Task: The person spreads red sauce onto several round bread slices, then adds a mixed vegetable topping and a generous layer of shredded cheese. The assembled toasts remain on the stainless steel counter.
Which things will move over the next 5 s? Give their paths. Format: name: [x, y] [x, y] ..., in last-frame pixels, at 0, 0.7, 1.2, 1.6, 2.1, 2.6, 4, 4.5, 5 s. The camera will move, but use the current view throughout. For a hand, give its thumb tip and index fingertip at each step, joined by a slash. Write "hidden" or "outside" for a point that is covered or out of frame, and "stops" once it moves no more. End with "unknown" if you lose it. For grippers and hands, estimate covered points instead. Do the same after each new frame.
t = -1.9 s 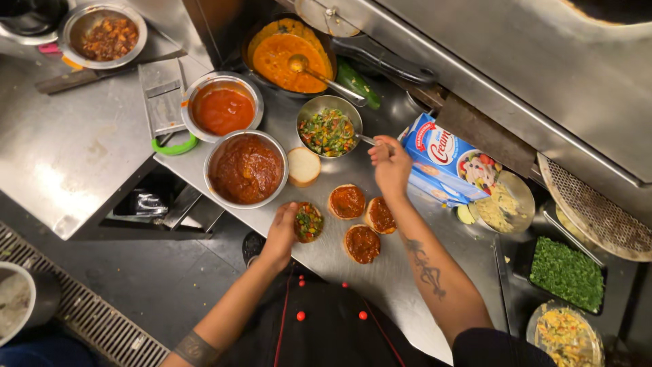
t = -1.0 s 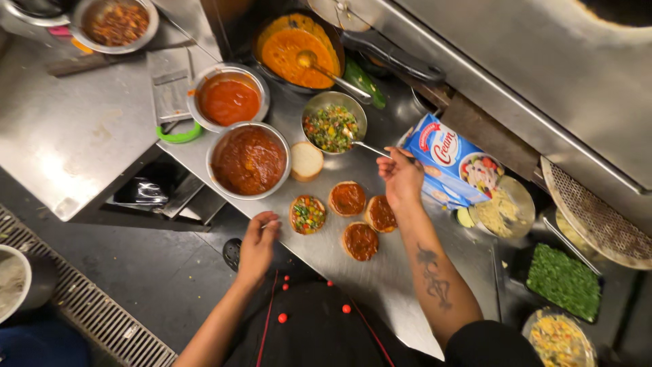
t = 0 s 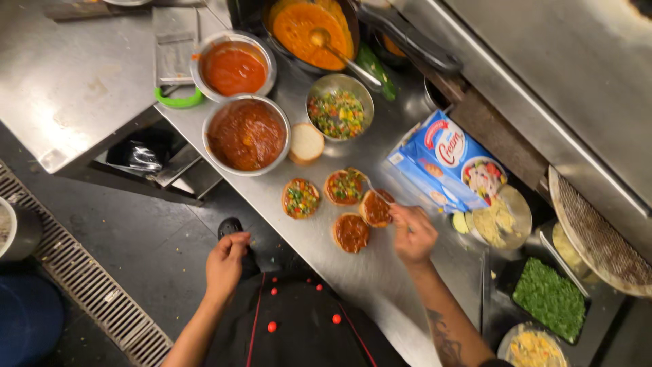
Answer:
metal spoon: [375, 194] [359, 135] [385, 155] [378, 203] [383, 210] [390, 199] [395, 189] [391, 190] [379, 122]
left hand: [241, 241]/[249, 241] [231, 238]/[240, 238] [234, 234]/[242, 234] [311, 221]/[313, 206] [332, 194]/[342, 171] [342, 194]/[359, 177] [335, 197]/[341, 189] [334, 202]/[345, 194] [323, 163]/[324, 134]
right hand: [397, 211]/[395, 205] [378, 136]/[374, 136] [413, 166]/[410, 164] [396, 216]/[395, 209] [396, 227]/[395, 220] [408, 220]/[408, 213] [421, 200]/[417, 197] [422, 195]/[418, 195] [388, 129]/[389, 124]

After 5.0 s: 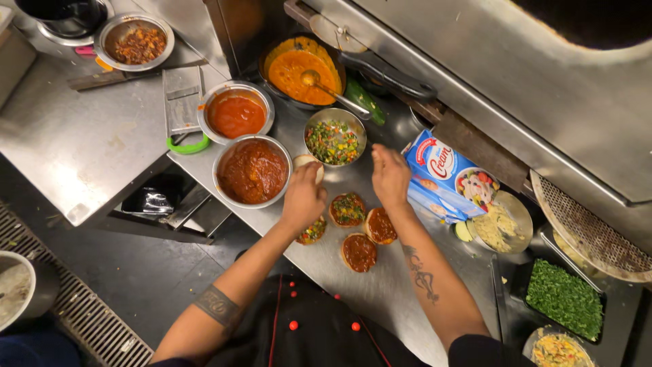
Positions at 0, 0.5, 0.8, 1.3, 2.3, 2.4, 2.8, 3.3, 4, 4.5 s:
metal spoon: [367, 146] [354, 168] [367, 163] [400, 187] [424, 240] [427, 242] [440, 238] [438, 235] [431, 242] [443, 251]
left hand: [319, 189]/[318, 163] [321, 184]/[315, 158] [322, 198]/[317, 168] [277, 299]/[282, 294] [382, 236]/[383, 215] [381, 233]/[385, 213] [378, 220]/[386, 202] [374, 223]/[387, 206] [375, 219]/[383, 211] [372, 214]/[388, 205]
right hand: [375, 152]/[376, 147] [372, 168]/[368, 168] [386, 165]/[381, 166] [433, 197]/[429, 196] [438, 259]/[438, 252] [439, 260]/[440, 253] [462, 263]/[459, 256] [465, 247]/[460, 245] [454, 254]/[447, 251] [475, 269]/[469, 266]

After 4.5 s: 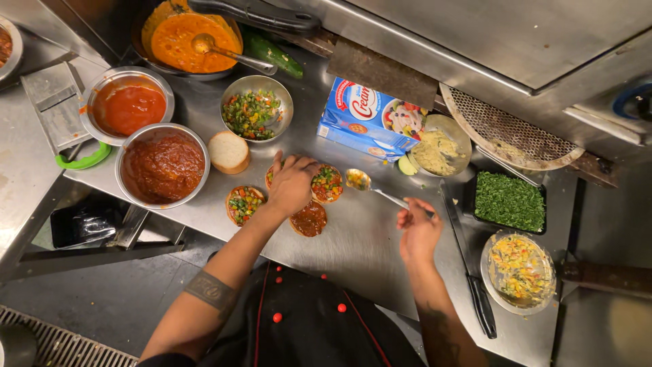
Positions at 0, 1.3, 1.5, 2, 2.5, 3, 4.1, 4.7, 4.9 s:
metal spoon: [383, 194] [306, 123] [296, 141] [311, 130] [336, 157] [350, 227] [350, 219] [355, 222] [357, 220]
left hand: [304, 180]/[318, 166] [238, 187]/[233, 163] [246, 171]/[241, 148] [246, 181]/[247, 177] [260, 242]/[264, 231] [294, 234]/[292, 208] [313, 232]/[318, 212] [282, 225]/[284, 220] [289, 224]/[287, 220]
right hand: [416, 201]/[411, 200] [300, 126]/[296, 123] [299, 136]/[294, 138] [315, 126]/[312, 128] [354, 155]/[353, 154] [365, 231]/[360, 227] [365, 233]/[361, 228] [375, 224]/[369, 222] [374, 222]/[369, 220]

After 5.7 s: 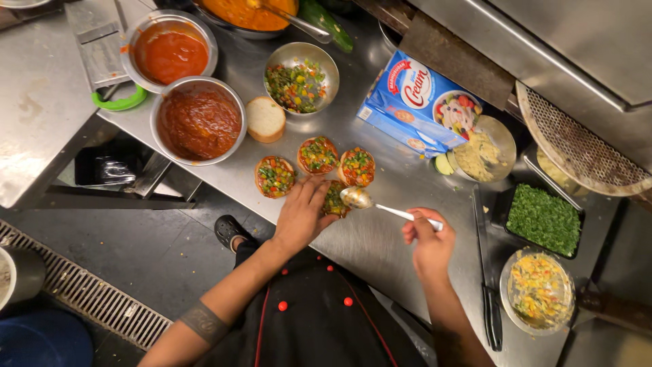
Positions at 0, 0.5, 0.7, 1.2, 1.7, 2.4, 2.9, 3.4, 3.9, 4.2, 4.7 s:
metal spoon: [387, 209] [344, 97] [325, 72] stops
black tray of chopped green herbs: [543, 220] [543, 220] [543, 220] [543, 220] [543, 220] outside outside stops
long black-handled knife: [485, 273] [485, 273] [485, 273] [485, 273] [485, 273] [485, 273] [485, 273] [494, 277] outside [378, 319] hidden
left hand: [333, 219]/[327, 183] [247, 225]/[249, 216] [248, 234]/[251, 227] [302, 247]/[309, 233] [337, 258]/[338, 251] [532, 328]/[544, 311] [506, 335]/[523, 331] [336, 313]/[338, 309] [240, 302]/[236, 294] [266, 268]/[266, 258] [261, 311]/[258, 302]
right hand: [419, 214]/[413, 212] [388, 112]/[391, 106] [371, 157]/[381, 126] [421, 203]/[431, 181] [514, 240]/[522, 231] [611, 243]/[620, 235] [564, 279]/[561, 270] [504, 328]/[524, 330] outside [392, 331]/[376, 331] [420, 284]/[405, 274]

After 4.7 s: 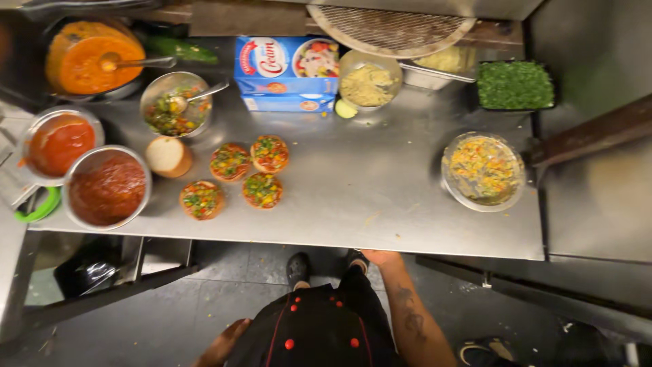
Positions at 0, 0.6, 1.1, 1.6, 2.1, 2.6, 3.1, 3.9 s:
round bread slice with sauce and toppings: [263, 190] [263, 190] [263, 190] [269, 189] [290, 197] [294, 200] [297, 201] [336, 175]
rectangular steel pan of shredded cheese: [440, 66] [440, 66] [443, 68] [421, 126] [403, 172] stops
left hand: [252, 322]/[251, 317] [344, 266]/[345, 248] [292, 233]/[246, 225] [282, 198]/[240, 172] [305, 209]/[279, 179] [310, 219]/[281, 181] [266, 205]/[277, 176] [306, 156]/[325, 136]
right hand: [375, 223]/[359, 222] [411, 284]/[403, 287] [421, 92]/[424, 87] [405, 193]/[399, 183] [402, 136]/[416, 116] [375, 192]/[374, 190] [372, 212]/[368, 192] [384, 227]/[374, 225]

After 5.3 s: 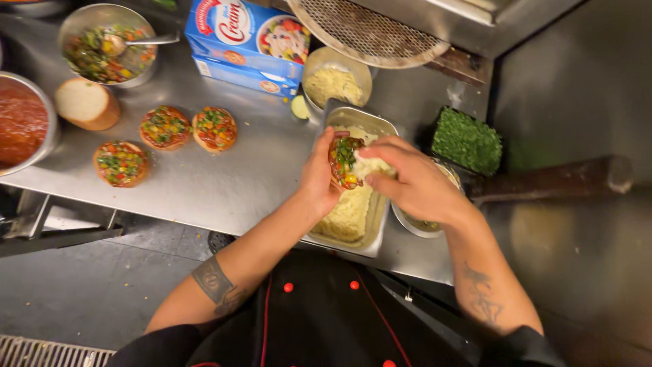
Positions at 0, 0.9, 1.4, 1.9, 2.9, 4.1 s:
round bread slice with sauce and toppings: [348, 162] [360, 173] [360, 172] [358, 163] [345, 164] [290, 176]
left hand: [329, 132]/[346, 136] [347, 138]/[361, 143] [352, 143]/[357, 142] [334, 135]/[352, 137] [322, 139]/[336, 138] [245, 160]/[278, 152]
right hand: [374, 178]/[365, 157] [381, 164]/[368, 146] [386, 164]/[379, 152] [389, 169]/[376, 157] [371, 148]/[364, 141] [283, 182]/[260, 150]

